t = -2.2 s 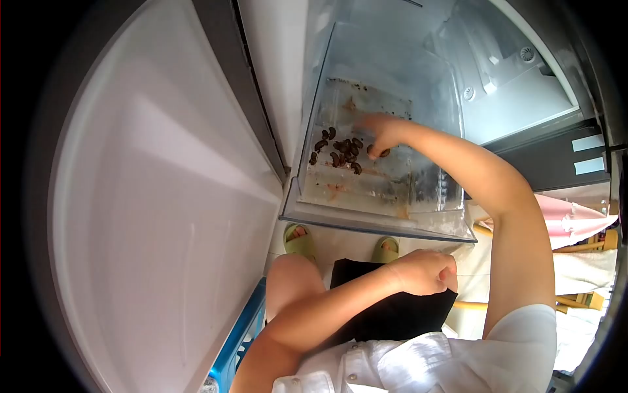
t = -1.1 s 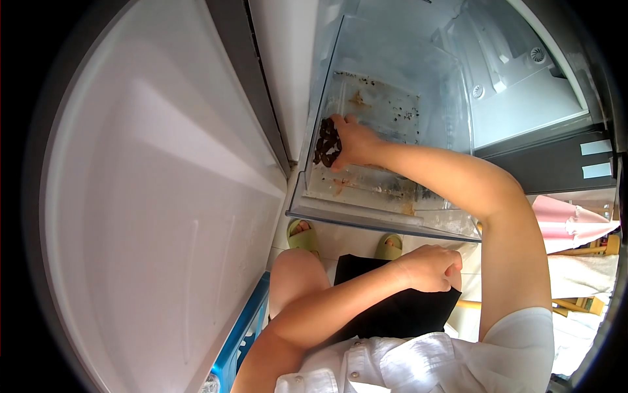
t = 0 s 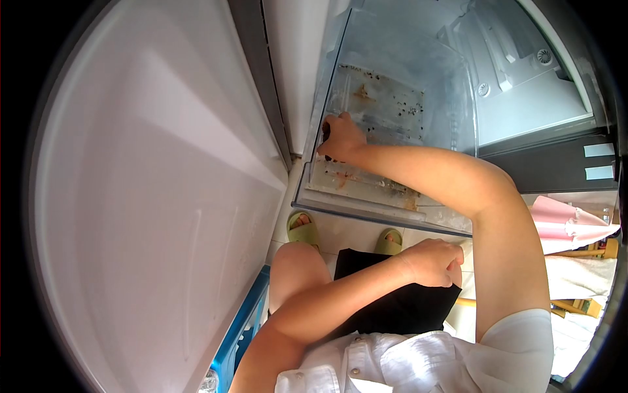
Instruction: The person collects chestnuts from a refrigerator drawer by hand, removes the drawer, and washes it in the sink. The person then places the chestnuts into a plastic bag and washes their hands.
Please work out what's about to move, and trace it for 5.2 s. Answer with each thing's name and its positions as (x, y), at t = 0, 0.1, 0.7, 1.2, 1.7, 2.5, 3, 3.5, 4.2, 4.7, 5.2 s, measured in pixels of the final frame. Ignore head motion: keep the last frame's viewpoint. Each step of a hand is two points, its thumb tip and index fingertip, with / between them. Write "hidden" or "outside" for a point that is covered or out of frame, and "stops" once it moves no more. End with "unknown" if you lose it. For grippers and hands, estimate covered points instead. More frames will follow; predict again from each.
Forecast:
handful of brown chestnuts: (327, 135) (327, 134) (357, 114) (466, 159) (437, 174) (457, 281) (458, 275) (458, 273) (453, 265) (442, 301) (440, 335)
left hand: (445, 280)/(455, 264) (445, 280)/(456, 263) (466, 295)/(479, 281) (406, 151)/(464, 134) (411, 152)/(432, 132) (455, 254)/(470, 261) (458, 248)/(473, 256) (457, 246)/(472, 254) (458, 241)/(471, 251) (471, 308)/(471, 319) (455, 330)/(457, 336)
right hand: (324, 149)/(328, 131) (324, 149)/(329, 131) (345, 133)/(352, 120) (461, 191)/(471, 163) (482, 169)/(467, 148) (353, 164)/(323, 149) (347, 171)/(326, 147) (344, 173)/(336, 160) (439, 196)/(431, 182) (448, 334)/(456, 337) (440, 365)/(445, 364)

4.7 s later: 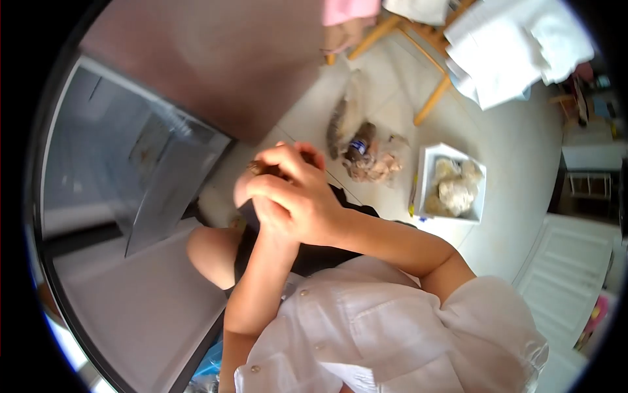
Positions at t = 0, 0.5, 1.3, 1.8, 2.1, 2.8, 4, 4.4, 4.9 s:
handful of brown chestnuts: (263, 171) (359, 175) (362, 166) (271, 246) (236, 322) (239, 366) (253, 375) (255, 380) (249, 383)
left hand: (296, 137)/(321, 138) (349, 158)/(369, 157) (331, 198)/(346, 172) (246, 206)/(253, 214) (214, 292)/(213, 295) (219, 363)/(217, 364) (238, 376)/(235, 375) (239, 382)/(236, 381) (232, 387)/(230, 387)
right hand: (262, 192)/(255, 189) (359, 204)/(361, 199) (369, 203)/(378, 205) (252, 264)/(237, 238) (224, 343)/(210, 332) outside outside outside outside

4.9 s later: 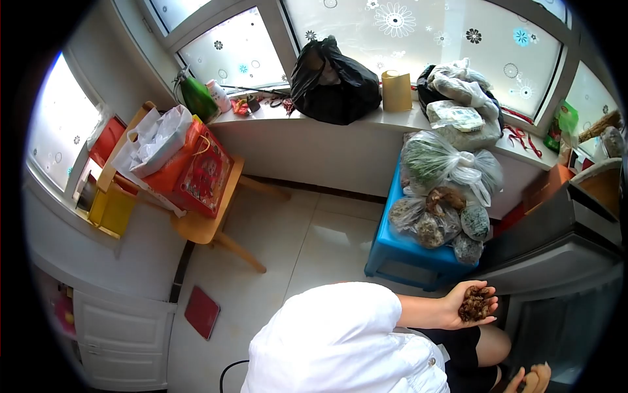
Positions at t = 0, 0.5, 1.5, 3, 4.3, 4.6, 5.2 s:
handful of brown chestnuts: (475, 305) (468, 311) (505, 371) outside outside outside outside
left hand: (486, 282)/(492, 289) (480, 287)/(486, 295) (522, 362)/(523, 370) outside outside outside outside
right hand: (524, 350)/(528, 359) outside outside outside outside outside outside

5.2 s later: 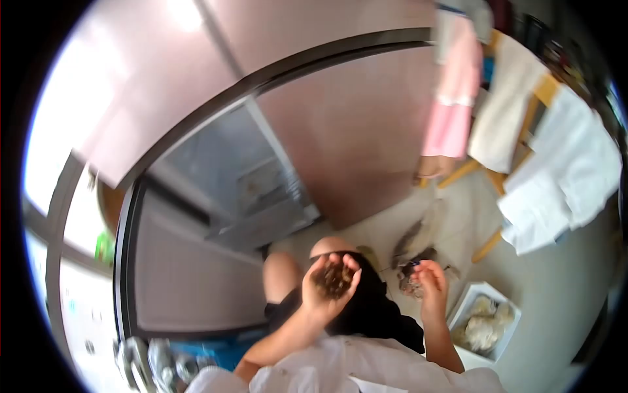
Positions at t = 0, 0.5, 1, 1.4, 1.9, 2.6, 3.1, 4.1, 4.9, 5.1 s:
handful of brown chestnuts: (333, 279) (261, 273) (232, 298) (249, 326) (273, 296) (384, 198) (377, 189) (126, 174) (107, 260) (95, 261)
clear plastic fridge drawer: (263, 196) (263, 196) (263, 196) (263, 196) (263, 196) (263, 196) (263, 196) (263, 196) (253, 205) (240, 196)
left hand: (323, 259)/(330, 261) (252, 256)/(255, 256) (222, 285)/(224, 283) (237, 311)/(240, 310) (263, 277)/(266, 276) (376, 189)/(385, 190) (366, 175)/(374, 177) (143, 159)/(140, 155) (111, 250)/(110, 246) (101, 253)/(98, 247)
right hand: (422, 271)/(421, 262) (367, 256)/(366, 246) (271, 264)/(267, 251) (351, 285)/(351, 272) (327, 220)/(330, 209) (341, 221)/(343, 222) (345, 260)/(346, 257) (275, 258)/(279, 254) (256, 217)/(257, 222) (240, 206)/(240, 210)

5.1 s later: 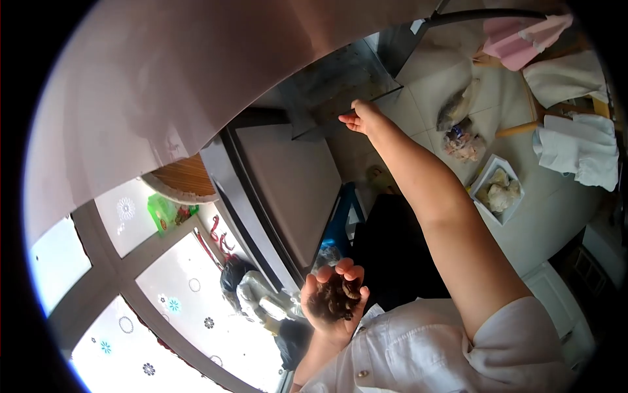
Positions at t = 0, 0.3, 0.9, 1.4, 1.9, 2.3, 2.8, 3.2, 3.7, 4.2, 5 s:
handful of brown chestnuts: (335, 298) (328, 304) (312, 316) (220, 275) (231, 257) (248, 257) (330, 192) (360, 181) (466, 251) (563, 280) (589, 305)
clear plastic fridge drawer: (339, 86) (340, 94) (357, 118) (388, 169) (465, 190) (497, 207) (514, 223) (520, 233) (534, 269) (525, 326) (530, 334)
lower refrigerator door: (285, 192) (285, 192) (285, 192) (285, 192) (285, 192) (291, 194) (332, 142) (356, 108) (457, 155) (457, 155) hidden
left hand: (306, 279)/(318, 281) (302, 286)/(313, 291) (283, 298)/(293, 304) (201, 271)/(200, 269) (220, 258)/(217, 254) (233, 257)/(232, 258) (306, 186)/(310, 189) (335, 166)/(347, 170) (466, 217)/(492, 234) (577, 254)/(579, 263) (595, 298)/(594, 301)
right hand: (352, 102)/(349, 105) (359, 119)/(354, 123) (386, 163)/(381, 166) (430, 225)/(426, 229) (487, 249)/(484, 252) (511, 261)/(510, 262) (517, 280)/(515, 283) (515, 285)/(512, 288) (508, 309)/(504, 309) (497, 349)/(494, 345) (510, 344)/(510, 342)

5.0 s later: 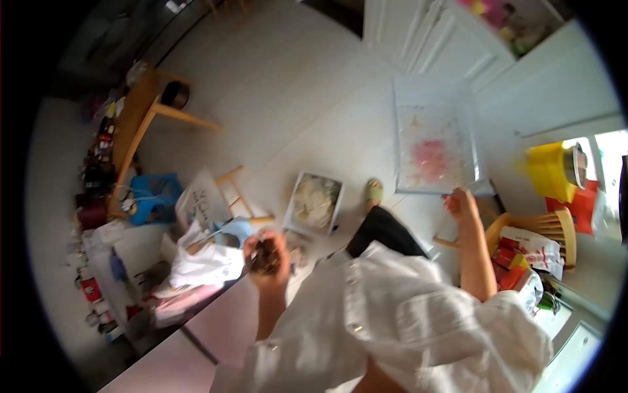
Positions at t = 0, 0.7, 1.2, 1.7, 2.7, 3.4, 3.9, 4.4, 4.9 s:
handful of brown chestnuts: (264, 256) (254, 36) outside outside outside outside outside outside outside
clear plastic fridge drawer: (435, 140) (357, 18) outside outside outside outside outside outside outside
left hand: (249, 241)/(252, 242) (243, 30)/(244, 27) outside outside outside outside outside outside outside
right hand: (454, 189)/(450, 190) (382, 41)/(380, 46) outside outside outside outside outside outside outside

